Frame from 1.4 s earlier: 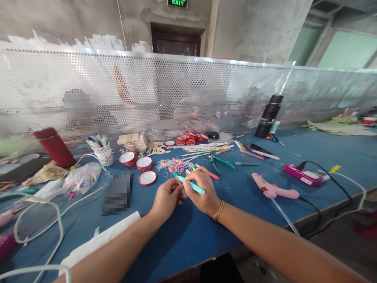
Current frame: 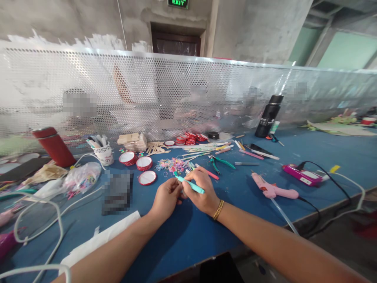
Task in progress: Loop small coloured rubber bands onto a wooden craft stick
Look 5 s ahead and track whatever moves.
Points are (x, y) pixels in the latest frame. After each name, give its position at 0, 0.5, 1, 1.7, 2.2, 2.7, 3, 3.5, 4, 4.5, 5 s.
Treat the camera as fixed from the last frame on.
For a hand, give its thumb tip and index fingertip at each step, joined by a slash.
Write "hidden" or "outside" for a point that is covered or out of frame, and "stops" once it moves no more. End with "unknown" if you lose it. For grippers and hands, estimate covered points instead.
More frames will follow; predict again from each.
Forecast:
teal marker pen: (191, 186) (192, 185) (192, 183) (194, 180) (196, 179) (197, 178) (197, 177) (198, 176) (196, 177) (195, 178) (195, 183)
right hand: (186, 181)/(187, 183) (187, 180)/(188, 183) (187, 179)/(188, 182) (188, 176)/(190, 180) (190, 174)/(191, 177) (191, 172)/(189, 174) (191, 173)/(188, 173) (192, 172)/(190, 171) (190, 173)/(189, 173) (190, 174)/(189, 174) (190, 179)/(191, 181)

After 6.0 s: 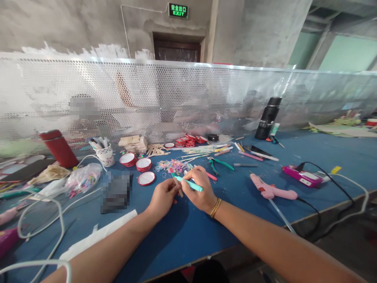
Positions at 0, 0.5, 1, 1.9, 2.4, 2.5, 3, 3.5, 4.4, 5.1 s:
teal marker pen: (190, 184) (190, 183) (189, 184) (188, 183) (191, 182) (191, 182) (188, 184) (187, 185) (174, 188) (170, 191)

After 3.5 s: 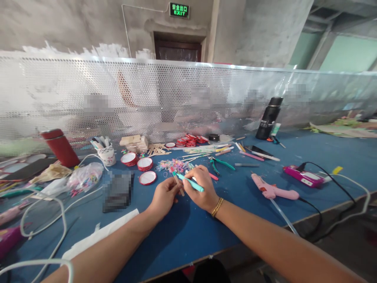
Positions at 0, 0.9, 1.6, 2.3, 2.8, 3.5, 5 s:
teal marker pen: (191, 183) (177, 187) (173, 190) (196, 171) (194, 171) (193, 175) (193, 175)
right hand: (186, 179)/(186, 181) (185, 180)/(186, 182) (184, 181)/(185, 183) (197, 164)/(195, 164) (203, 167)/(201, 163) (201, 169)/(201, 168) (197, 169)/(199, 171)

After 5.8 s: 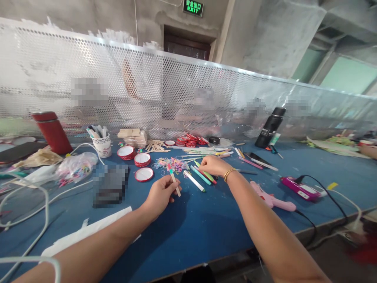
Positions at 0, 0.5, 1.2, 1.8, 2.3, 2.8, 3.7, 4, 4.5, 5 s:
light green marker pen: (202, 169) (213, 146) (182, 161) (197, 162) (184, 184) stops
left hand: (181, 182)/(179, 184) (181, 182)/(179, 184) (176, 175)/(178, 181) (177, 177)/(178, 181) stops
right hand: (201, 168)/(206, 172) (213, 139)/(206, 137) (189, 152)/(180, 159) (190, 157)/(191, 158) (176, 178)/(176, 178) stops

